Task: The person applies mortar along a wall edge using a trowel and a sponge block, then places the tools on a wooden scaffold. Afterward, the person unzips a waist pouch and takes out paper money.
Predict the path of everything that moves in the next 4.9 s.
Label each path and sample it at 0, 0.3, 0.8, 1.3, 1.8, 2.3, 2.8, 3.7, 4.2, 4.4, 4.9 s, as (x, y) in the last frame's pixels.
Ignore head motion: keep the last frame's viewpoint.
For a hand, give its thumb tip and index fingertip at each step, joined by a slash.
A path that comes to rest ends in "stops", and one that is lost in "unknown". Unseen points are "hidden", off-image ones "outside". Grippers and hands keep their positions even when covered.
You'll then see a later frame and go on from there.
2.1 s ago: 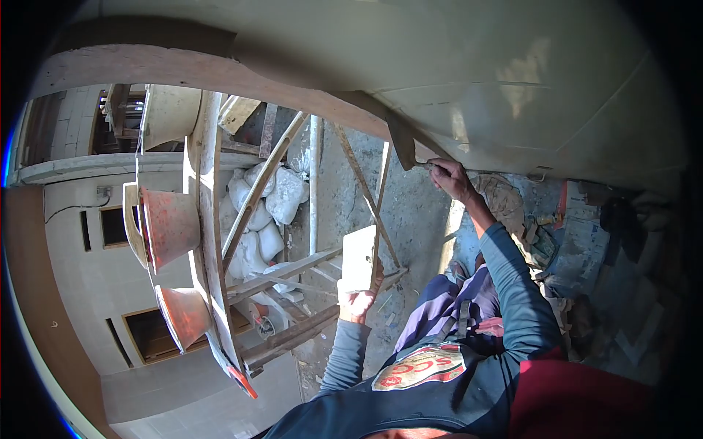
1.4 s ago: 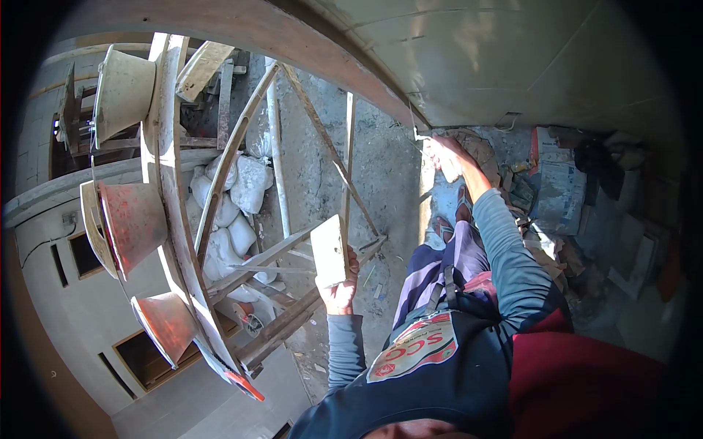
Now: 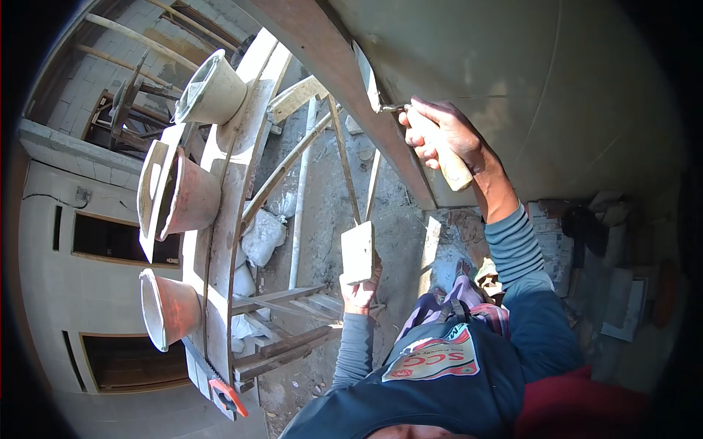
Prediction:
pointed trowel with wooden handle: (378, 103) (404, 109) (386, 120) (401, 117) (390, 98) (387, 105) (373, 76) (389, 127) (396, 139) (399, 150) (418, 192)
yellow sponge block: (357, 252) (350, 268) (354, 257) (357, 252) (362, 259) (360, 262) (366, 257) (369, 248) (368, 250) (374, 246) (368, 243)
left hand: (354, 261)/(361, 244) (346, 276)/(354, 262) (351, 264)/(356, 250) (355, 260)/(360, 246) (361, 268)/(363, 252) (360, 269)/(359, 253) (364, 266)/(366, 248) (366, 256)/(368, 242) (365, 257)/(369, 242) (369, 254)/(375, 239) (366, 253)/(369, 239)
right hand: (414, 95)/(405, 120) (436, 111)/(424, 125) (418, 121)/(410, 131) (428, 117)/(421, 132) (418, 102)/(411, 115) (412, 110)/(408, 122) (406, 86)/(399, 95) (420, 133)/(412, 140) (418, 143)/(418, 153) (421, 154)/(422, 165) (437, 192)/(432, 201)

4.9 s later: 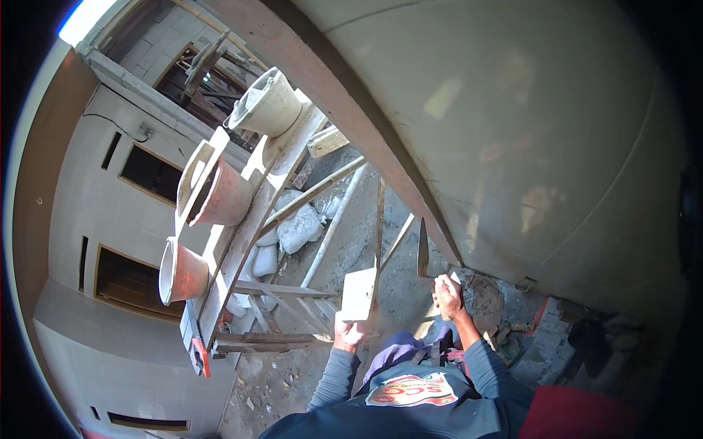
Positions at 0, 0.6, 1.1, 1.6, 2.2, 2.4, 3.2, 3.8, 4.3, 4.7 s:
pointed trowel with wooden handle: (423, 267) outside (237, 24) (268, 25) outside (264, 77) hidden (301, 74) (411, 205) (434, 250)
yellow sponge block: (358, 294) (350, 286) (338, 289) (344, 278) (344, 278) (346, 277) (343, 280) (343, 281) (344, 304) (333, 317)
left hand: (352, 302)/(362, 291) (345, 294)/(354, 278) (332, 296)/(340, 283) (337, 285)/(345, 271) (337, 284)/(345, 271) (338, 283)/(347, 269) (333, 284)/(343, 268) (335, 290)/(345, 273) (338, 312)/(346, 301) (327, 323)/(336, 311)
right hand: (440, 274)/(434, 280) outside (242, 6)/(273, 25) (280, 22)/(315, 45) outside (263, 73)/(308, 93) unknown

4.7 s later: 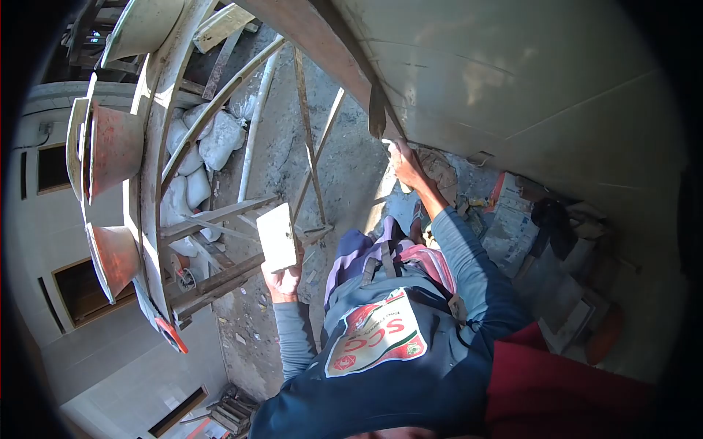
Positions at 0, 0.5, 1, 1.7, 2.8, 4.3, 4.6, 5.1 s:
pointed trowel with wooden handle: (378, 127) (395, 148) (375, 133) (319, 121) (366, 123) (412, 115) (410, 99) (378, 12)
yellow sponge block: (277, 237) (274, 242) (276, 238) (290, 205) (305, 221) (291, 232) (291, 230) (293, 216)
left hand: (272, 247)/(277, 228) (271, 251)/(277, 234) (272, 249)/(279, 230) (283, 214)/(293, 197) (296, 228)/(308, 214) (288, 246)/(291, 225) (287, 244)/(291, 223) (290, 232)/(297, 208)
right hand: (391, 143)/(393, 144) (407, 150)/(404, 162) (391, 137)/(386, 151) (374, 129)/(352, 150) (386, 130)/(379, 149) (426, 133)/(430, 123) (429, 122)/(435, 111) (426, 56)/(439, 41)

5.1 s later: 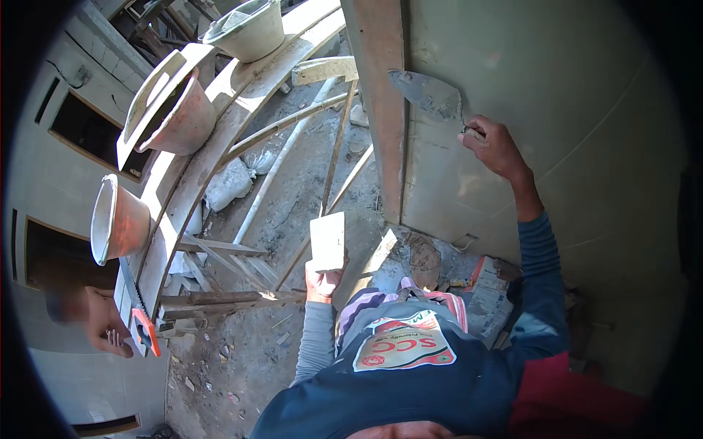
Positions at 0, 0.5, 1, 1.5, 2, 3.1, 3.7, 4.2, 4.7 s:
pointed trowel with wooden handle: (443, 103) (373, 169) (301, 213) (325, 263) (344, 265) (404, 231) (399, 239) (397, 237) (398, 229)
yellow sponge block: (327, 241) (328, 183) (285, 223) (243, 233) (274, 242) (326, 263) (329, 298) (327, 299) (335, 313)
left hand: (322, 254)/(332, 236) (323, 179)/(333, 160) (276, 227)/(296, 207) (238, 239)/(246, 222) (271, 251)/(281, 231) (320, 266)/(329, 264) (323, 294)/(332, 300) (322, 290)/(329, 298) (370, 265)/(366, 268)
right hand: (463, 133)/(469, 126) (392, 202)/(399, 196) (342, 246)/(337, 247) (346, 300)/(352, 299) (370, 292)/(371, 290) (411, 245)/(399, 248) (406, 246)/(398, 247) (405, 241)/(397, 243) (402, 232)/(400, 235)

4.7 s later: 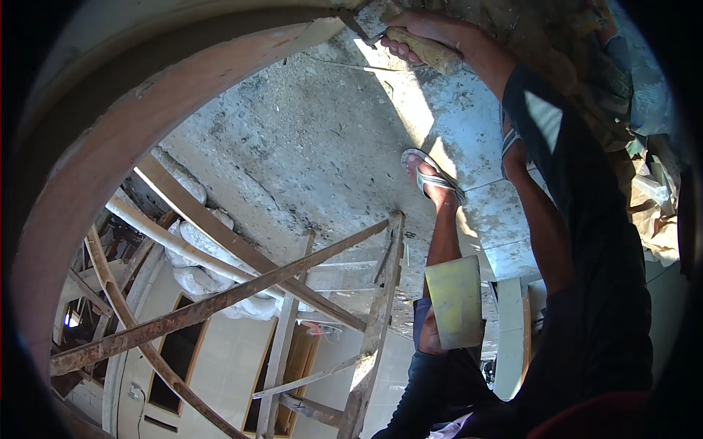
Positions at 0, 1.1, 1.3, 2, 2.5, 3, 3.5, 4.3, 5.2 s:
pointed trowel with wooden handle: (367, 38) (358, 39) (356, 48) (412, 21) outside (387, 1) (382, 1) (387, 14) (375, 15)
yellow sponge block: (455, 303) (459, 293) (460, 292) (372, 254) (325, 177) (314, 215) (321, 213) (320, 215) (320, 194)
left hand: (417, 137)/(415, 136) (434, 279)/(449, 263) (443, 296)/(456, 282) (357, 257)/(377, 237) (303, 194)/(323, 144) (303, 222)/(306, 188) (307, 219)/(310, 183) (298, 246)/(298, 206) (296, 227)/(306, 193)
right hand: (385, 30)/(388, 42) (391, 26)/(393, 46) (378, 21)/(388, 55) (447, 43)/(443, 21) (429, 5)/outside (420, 12)/outside (414, 12)/outside (414, 22)/(413, 8) (403, 25)/(396, 11)

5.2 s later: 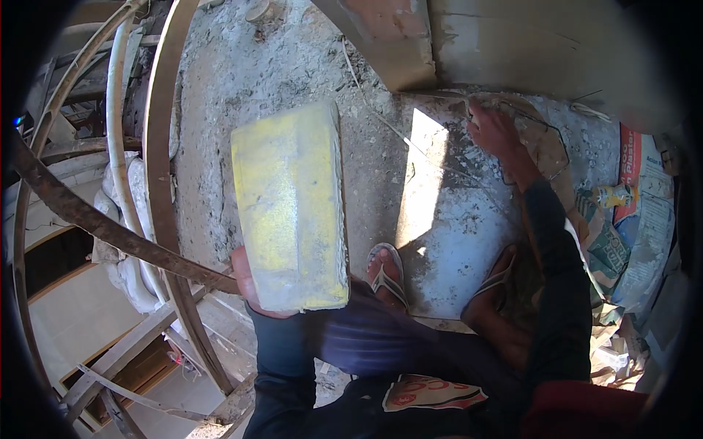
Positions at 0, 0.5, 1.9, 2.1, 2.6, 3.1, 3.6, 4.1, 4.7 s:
pointed trowel with wooden handle: (454, 97) (460, 95) (468, 81) (458, 101) (467, 139) (458, 137) (456, 123) (481, 129) (490, 54)
yellow sponge block: (291, 206) (286, 208) (289, 209) (294, 195) (287, 219) (296, 217) (290, 218) (290, 219) (306, 213)
left hand: (239, 217)/(275, 198) (241, 227)/(280, 191) (240, 223)/(286, 187) (265, 228)/(272, 200) (233, 234)/(296, 180) (286, 220)/(308, 180) (233, 236)/(296, 180) (245, 220)/(285, 193) (250, 241)/(294, 202)
right hand: (470, 121)/(473, 105) (480, 119)/(486, 102) (492, 114)/(496, 103) (479, 126)/(483, 110) (496, 172)/(500, 175) (485, 138)/(476, 151) (490, 127)/(478, 145) (513, 157)/(513, 168) (518, 101)/(526, 83)

